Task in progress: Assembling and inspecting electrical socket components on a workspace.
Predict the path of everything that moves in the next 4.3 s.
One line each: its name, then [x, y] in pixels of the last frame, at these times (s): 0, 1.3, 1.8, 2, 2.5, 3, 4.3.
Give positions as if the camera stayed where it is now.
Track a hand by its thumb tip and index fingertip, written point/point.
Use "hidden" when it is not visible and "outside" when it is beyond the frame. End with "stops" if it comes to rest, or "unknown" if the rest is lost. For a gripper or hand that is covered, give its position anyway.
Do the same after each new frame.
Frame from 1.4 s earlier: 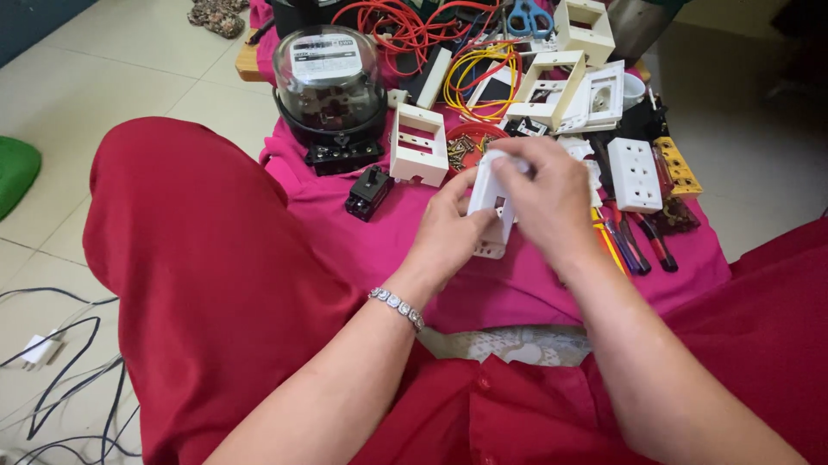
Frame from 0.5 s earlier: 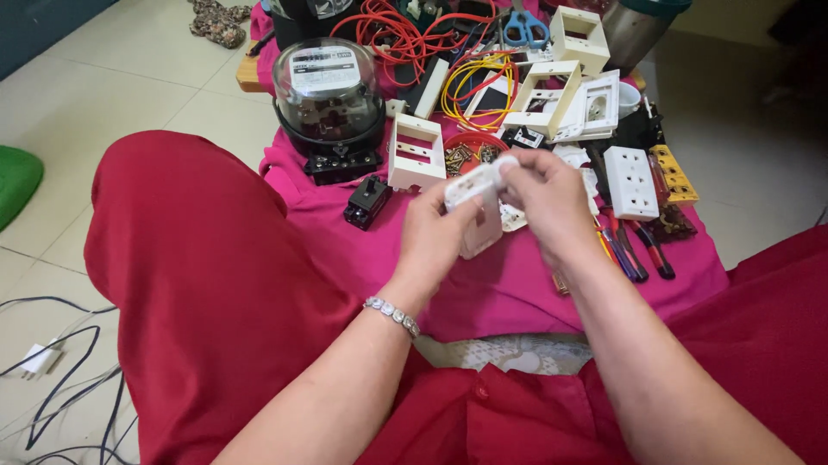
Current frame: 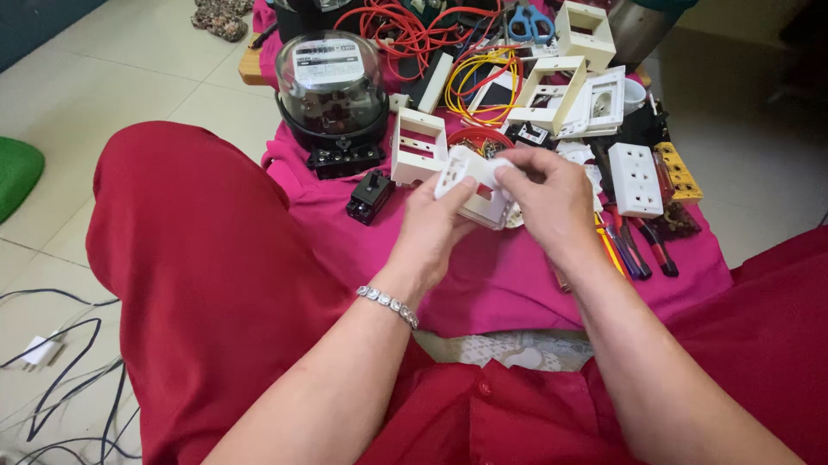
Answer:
white switch plate with rectangular opening: [474, 189] [485, 209] [476, 210] [479, 219] [474, 206] [473, 185] [467, 186]
small white cleaning wipe: [498, 172] [514, 168] [527, 165] [491, 175] [486, 177] [492, 182] [488, 168]
left hand: [475, 179]/[468, 165] [491, 219]/[477, 200] [476, 199]/[470, 180] [483, 202]/[475, 178] [478, 203]/[477, 173] [477, 205]/[470, 171] [477, 201]/[469, 167]
right hand: [495, 178]/[496, 161] [498, 175]/[494, 156] [513, 175]/[515, 148] [486, 183]/[485, 157] [479, 181]/[485, 166] [499, 165]/[506, 161] [478, 183]/[488, 159]

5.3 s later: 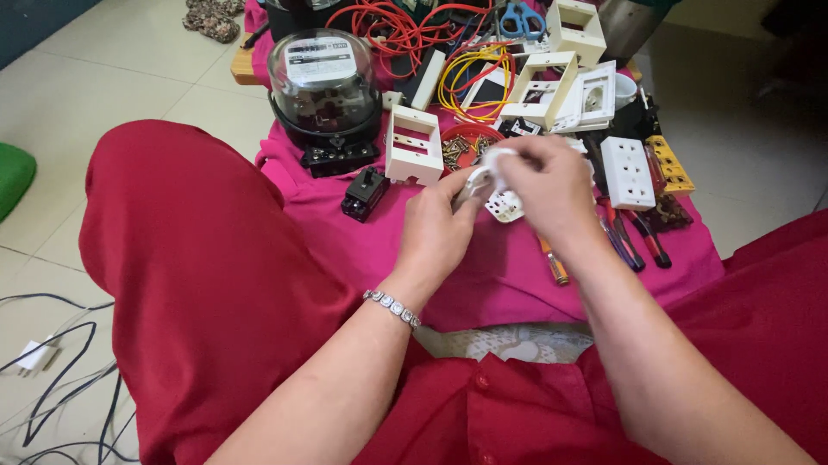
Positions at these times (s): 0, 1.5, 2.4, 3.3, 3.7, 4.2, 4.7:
white switch plate with rectangular opening: [474, 186] [468, 186] [475, 199] [478, 195] [491, 246] [482, 217] [481, 217]
small white cleaning wipe: [498, 161] [503, 165] [491, 170] [513, 163] [490, 186] [485, 175] [480, 178]
left hand: [479, 204]/[482, 172] [480, 194]/[474, 183] [484, 193]/[479, 189] [475, 189]/[467, 180] [493, 223]/[486, 213] [482, 208]/[473, 196] [482, 206]/[477, 191]
right hand: [500, 163]/[497, 148] [501, 172]/[500, 154] [497, 178]/[489, 159] [513, 171]/[513, 150] [493, 196]/[482, 167] [487, 187]/[481, 156] [474, 185]/[470, 168]

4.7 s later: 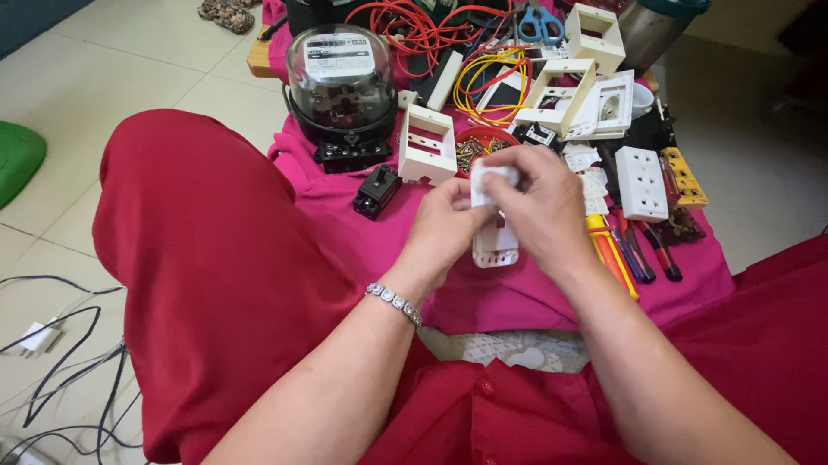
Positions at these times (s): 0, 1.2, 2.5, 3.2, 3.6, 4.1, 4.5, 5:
white switch plate with rectangular opening: [493, 218] [496, 218] [481, 192] [479, 183] [489, 196] [492, 200] [478, 192] [491, 199]
small white cleaning wipe: [494, 178] [499, 169] [507, 181] [501, 178] [520, 169] [510, 172] [493, 182] [526, 168]
left hand: [495, 207]/[489, 192] [499, 207]/[490, 171] [488, 208]/[486, 164] [485, 204]/[488, 158] [494, 197]/[478, 153] [467, 172]/[474, 157] [450, 162]/[457, 152] [461, 167]/[465, 158]
right hand: [489, 185]/[485, 168] [497, 172]/[498, 150] [502, 170]/[505, 166] [497, 166]/[499, 165] [513, 164]/[525, 156] [494, 175]/[500, 157] [478, 191]/[478, 170] [511, 175]/[513, 155]

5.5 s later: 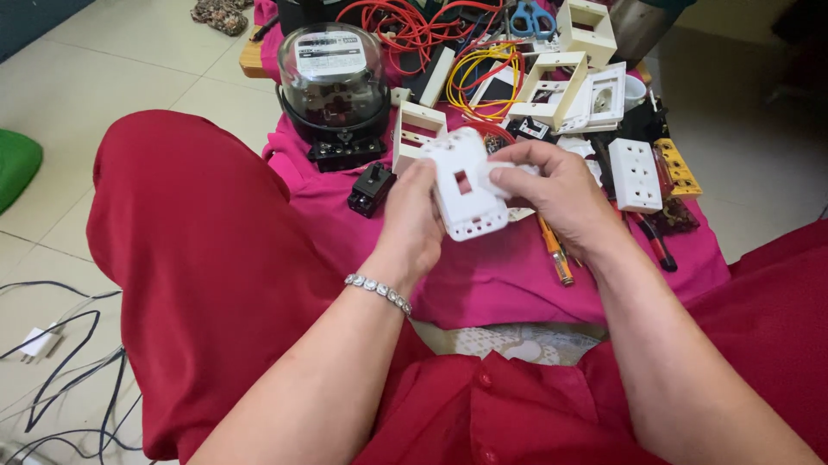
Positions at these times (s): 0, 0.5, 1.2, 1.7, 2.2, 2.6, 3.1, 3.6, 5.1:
white switch plate with rectangular opening: [464, 185] [446, 184] [483, 188] [468, 185] [469, 175] [483, 184] [481, 175] [469, 163] [468, 171]
small white cleaning wipe: [499, 177] [484, 187] [498, 165] [481, 178] [490, 174] [496, 168] [511, 157] [479, 203] [459, 185]
left hand: [428, 160]/[433, 152] [413, 168]/[420, 157] [453, 147]/[498, 163] [438, 148]/[490, 165] [442, 144]/[484, 153] [455, 154]/[488, 161] [450, 147]/[480, 149] [451, 145]/[460, 124] [433, 139]/[482, 152]
right hand: [494, 177]/[496, 159] [488, 182]/[486, 174] [486, 164]/[497, 149] [462, 185]/[467, 170] [478, 171]/[481, 162] [494, 164]/[496, 163] [501, 157]/[507, 146] [478, 194]/[478, 201] [457, 199]/[460, 173]

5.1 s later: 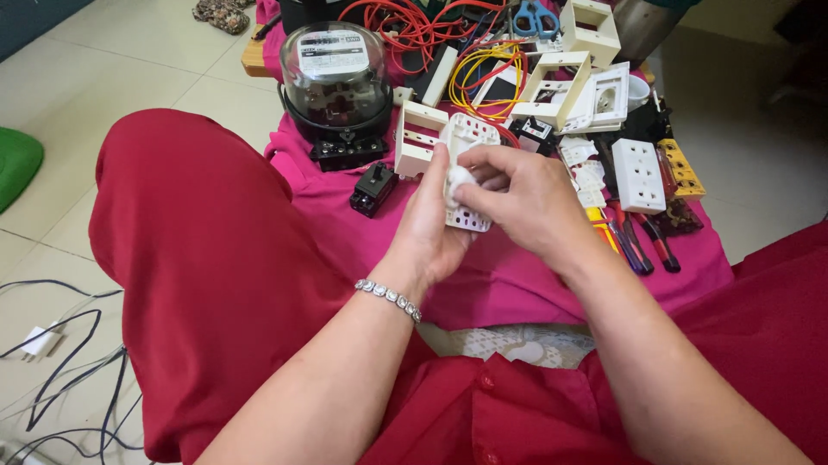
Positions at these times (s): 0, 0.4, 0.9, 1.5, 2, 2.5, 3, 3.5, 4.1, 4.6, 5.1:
white switch plate with rectangular opening: [468, 169] [477, 188] [475, 188] [479, 185] [467, 181] [477, 175] [453, 162] [464, 159] [462, 152] [468, 184] [472, 194]
small white cleaning wipe: [459, 183] [474, 169] [479, 158] [480, 150] [465, 150] [490, 150] [466, 194] [468, 211] [464, 180] [474, 158] [470, 177]
left hand: [433, 137]/[483, 150] [445, 149]/[490, 161] [449, 152]/[487, 161] [457, 161]/[484, 155] [439, 154]/[468, 146] [443, 152]/[467, 136] [418, 138]/[442, 126] [435, 140]/[447, 121] [436, 139]/[446, 122] [435, 158]/[472, 161] [442, 164]/[472, 173]
right hand: [458, 198]/[460, 171] [472, 172]/[474, 157] [476, 159]/[480, 148] [476, 158]/[492, 156] [466, 160]/[477, 158] [490, 158]/[498, 151] [471, 196]/[472, 184] [468, 200]/[466, 200] [459, 190]/[462, 179] [465, 165]/[475, 153] [462, 180]/[471, 173]

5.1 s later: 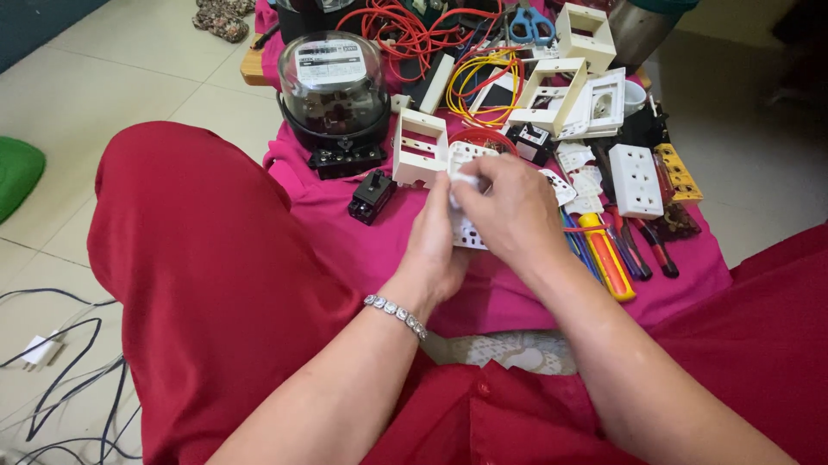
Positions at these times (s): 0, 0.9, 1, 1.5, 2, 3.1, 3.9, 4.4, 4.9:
white switch plate with rectangular opening: [466, 200] [426, 162] [444, 146] [419, 141] [428, 148] stops
small white cleaning wipe: [464, 183] [476, 212] [485, 191] [468, 164] hidden [528, 186] [485, 180] [495, 178] [496, 186]
white socket plate with black module: [558, 187] [558, 187] [558, 187] [558, 187] [504, 203] [493, 221] [466, 201] [469, 198] [472, 194]
left hand: [437, 171]/[466, 179] [382, 164]/[405, 158] [384, 165]/[411, 162] [391, 169]/[402, 177] [415, 175]/[413, 184] [470, 189]/[469, 193] [453, 183]/[446, 167] [472, 186]/[463, 158] [466, 186]/[463, 156]
right hand: [457, 186]/[465, 179] [450, 191]/[458, 199] [461, 172]/[468, 179] [454, 129]/[450, 148] [506, 192]/[526, 191] [499, 194]/[504, 181] [488, 190]/[483, 177] [497, 188]/[499, 175] [491, 181]/[500, 180]

